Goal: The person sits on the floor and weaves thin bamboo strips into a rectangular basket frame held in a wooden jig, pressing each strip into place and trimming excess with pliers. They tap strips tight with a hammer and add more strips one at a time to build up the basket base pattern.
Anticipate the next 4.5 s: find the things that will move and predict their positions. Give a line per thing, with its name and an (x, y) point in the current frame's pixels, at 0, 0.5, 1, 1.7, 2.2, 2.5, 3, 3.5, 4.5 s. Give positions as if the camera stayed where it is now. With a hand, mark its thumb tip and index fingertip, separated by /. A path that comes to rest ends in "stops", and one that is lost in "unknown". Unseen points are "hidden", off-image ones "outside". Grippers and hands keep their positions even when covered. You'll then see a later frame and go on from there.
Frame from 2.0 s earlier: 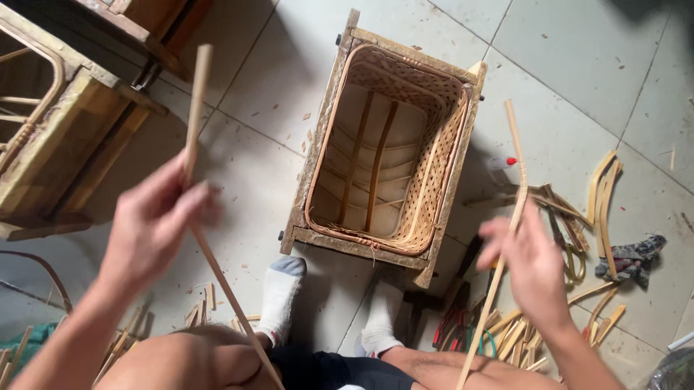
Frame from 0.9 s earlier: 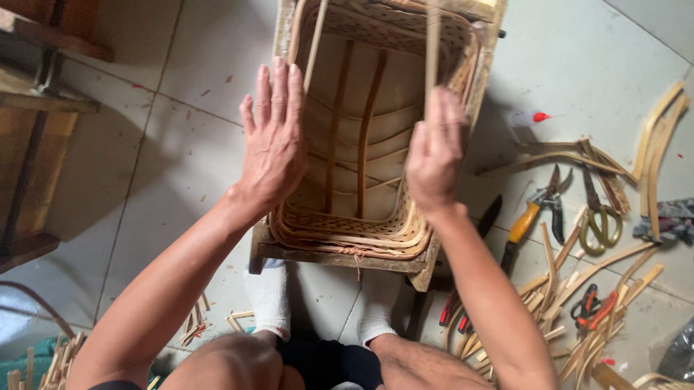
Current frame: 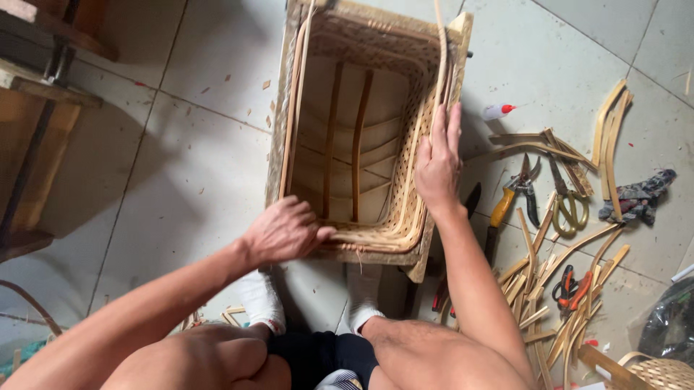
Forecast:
long bent bamboo rim strip: (356, 235) (342, 246) (319, 253) (335, 252) (335, 254) (330, 258) (329, 256) (332, 264) (333, 263)
left hand: (331, 231)/(303, 236) (323, 247)/(295, 249) (385, 265)/(385, 258) (373, 96)/(383, 83) (344, 58)/(344, 64) (363, 63)/(363, 64) (345, 84)/(358, 64) (391, 80)/(374, 30) (394, 78)/(377, 33)
right hand: (425, 134)/(443, 100) (414, 147)/(431, 113) (409, 151)/(427, 117) (411, 159)/(422, 119) (395, 164)/(429, 125) (405, 156)/(441, 122) (414, 93)/(425, 85) (413, 89)/(424, 76) (410, 87)/(429, 73)

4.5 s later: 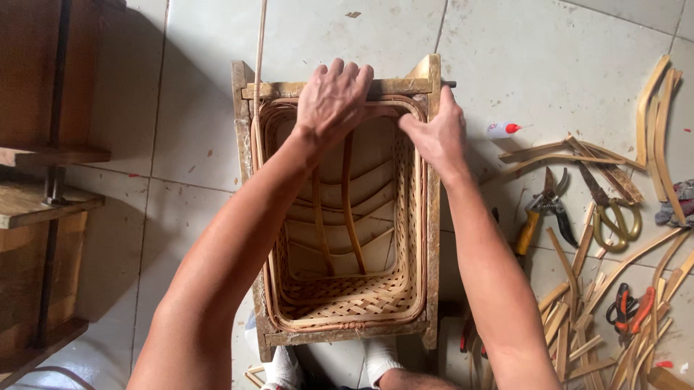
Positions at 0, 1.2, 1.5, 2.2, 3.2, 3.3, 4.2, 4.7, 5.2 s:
long bent bamboo rim strip: (347, 319) (351, 313) (353, 300) (353, 305) (358, 306) (359, 306) (357, 308) (355, 305) (368, 300)
left hand: (387, 109)/(362, 66) (368, 110)/(347, 29) (262, 142)/(249, 85) (274, 142)/(255, 92) (288, 131)/(231, 94) (283, 123)/(238, 93) (278, 122)/(254, 104) (277, 121)/(255, 103) (276, 119)/(251, 96)
right hand: (405, 118)/(425, 97) (398, 119)/(467, 75) (313, 321)/(309, 312) (326, 82)/(292, 53) (322, 106)/(330, 108) (318, 105)/(327, 105) (296, 95)/(292, 77) (268, 233)/(281, 245) (302, 309)/(304, 302)

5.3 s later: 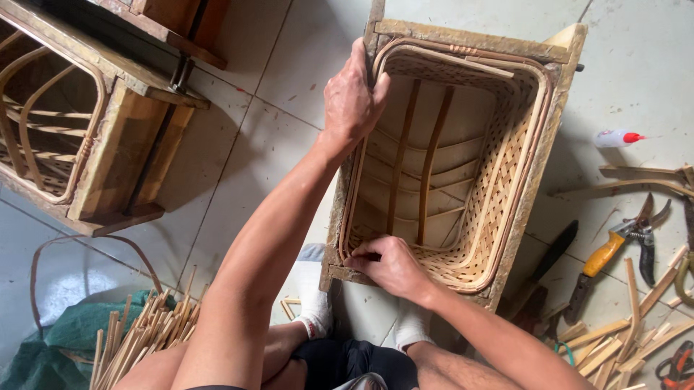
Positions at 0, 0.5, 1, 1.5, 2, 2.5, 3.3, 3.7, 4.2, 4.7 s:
long bent bamboo rim strip: (421, 273) (419, 277) (412, 282) (414, 283) (407, 284) (407, 289) (400, 295) (394, 296) (409, 287) (412, 287)
yellow and black pruning shears: (631, 233) (631, 233) (631, 233) (631, 233) (631, 233) (631, 233) (631, 233) (631, 233) outside (465, 162)
left hand: (382, 75)/(362, 40) (364, 84)/(338, 46) (364, 85)/(342, 43) (359, 93)/(335, 49) (410, 65)/(430, 63) (396, 67)/(424, 65) (408, 72)/(419, 68) (397, 70)/(403, 74) (408, 65)/(417, 67) (434, 72)/(439, 66)
right hand: (352, 263)/(351, 257) (353, 271)/(360, 268) (476, 99)/(494, 83) (480, 73)/(494, 74) (475, 72)/(492, 71) (508, 92)/(522, 87) (563, 204)/(579, 189) (591, 252)/(664, 261) outside/(683, 262) (441, 176)/(443, 167)

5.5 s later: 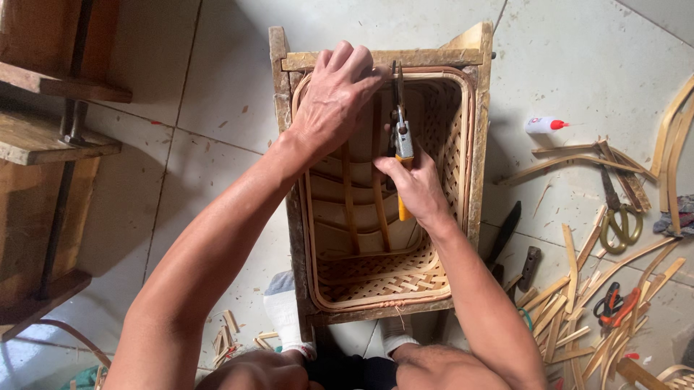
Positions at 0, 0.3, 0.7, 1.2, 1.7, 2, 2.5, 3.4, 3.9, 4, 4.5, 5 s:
yellow and black pruning shears: (402, 143) (402, 139) (392, 137) (574, 210) (558, 202) stops
left hand: (373, 91)/(384, 72) (378, 89)/(385, 70) (366, 89)/(376, 71) (360, 92)/(395, 78) (380, 99)/(379, 86) (374, 115)/(377, 81) (377, 118)/(385, 104) (384, 114)/(380, 106) (383, 103)/(376, 98) (386, 95)/(379, 95) (380, 98)/(375, 96) (364, 101)/(365, 99)
right hand: (382, 162)/(387, 132) (382, 159)/(384, 133) (373, 157)/(379, 171) (547, 209)/(578, 215) (453, 166)/(438, 156) (385, 81)/(383, 100) (393, 99)/(393, 98) (393, 98)/(389, 95) (443, 104)/(461, 97) (445, 107)/(457, 95) (459, 282)/(462, 286) (437, 287)/(442, 285)

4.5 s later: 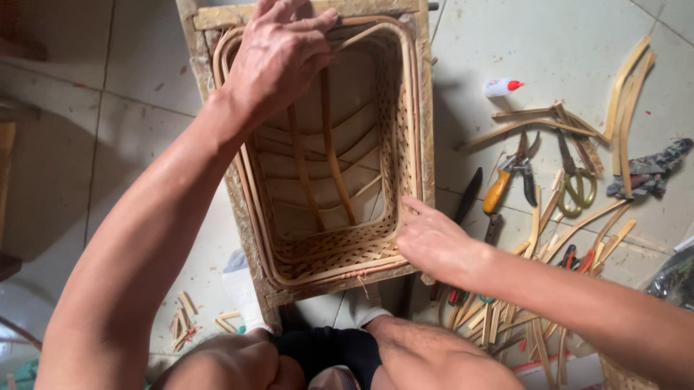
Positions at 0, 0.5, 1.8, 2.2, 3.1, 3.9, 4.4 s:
ball-peen hammer: hidden hidden (440, 294) (473, 280) (428, 233) (383, 242) (327, 252)
left hand: (329, 54)/(324, 53) (313, 58)/(314, 55) (327, 34)/(321, 42) (336, 44)/(326, 45) (336, 48)/(322, 53) (342, 44)/(331, 41) (341, 46)/(327, 46)
right hand: (421, 248)/(423, 251) (399, 253)/(403, 251) (443, 301)/(443, 279) (472, 283)/(468, 263) (429, 247)/(453, 243) (396, 261)/(391, 251) (339, 265)/(350, 277)

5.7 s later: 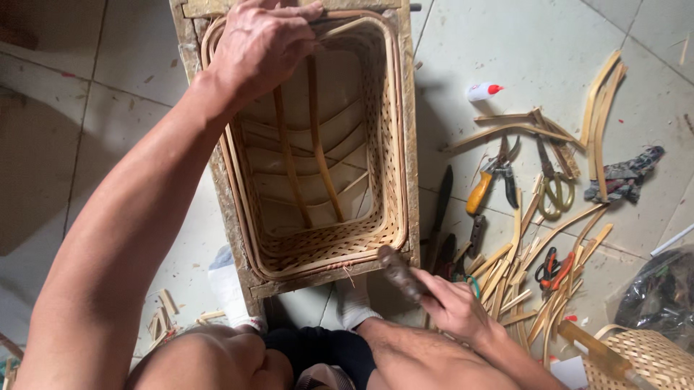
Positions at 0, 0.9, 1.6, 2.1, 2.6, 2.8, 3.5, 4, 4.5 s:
long bent bamboo rim strip: (331, 261) (338, 263) (336, 264) (331, 274) (327, 276) (323, 277) (320, 278) (345, 266) (345, 269)
ball-peen hammer: (421, 288) (433, 105) (415, 109) stops
woven basket in wooden jig: (309, 143) (315, 153) (288, 158) (295, 164) (290, 164) (293, 164) (294, 162) (294, 160) (288, 155)
left hand: (306, 39)/(304, 45) (310, 61)/(312, 55) (276, 76)/(268, 70) (270, 87)/(264, 79) (261, 90)/(252, 82) (258, 87)/(252, 79) (257, 74)/(250, 41) (255, 80)/(255, 46) (255, 74)/(258, 43)
right hand: (422, 293)/(421, 271) (427, 98)/(432, 91) (356, 129)/(346, 129) (218, 190)/(211, 171) (210, 197)/(197, 182) (213, 196)/(206, 184) (370, 119)/(342, 108) (361, 128)/(340, 115) (361, 120)/(334, 103)

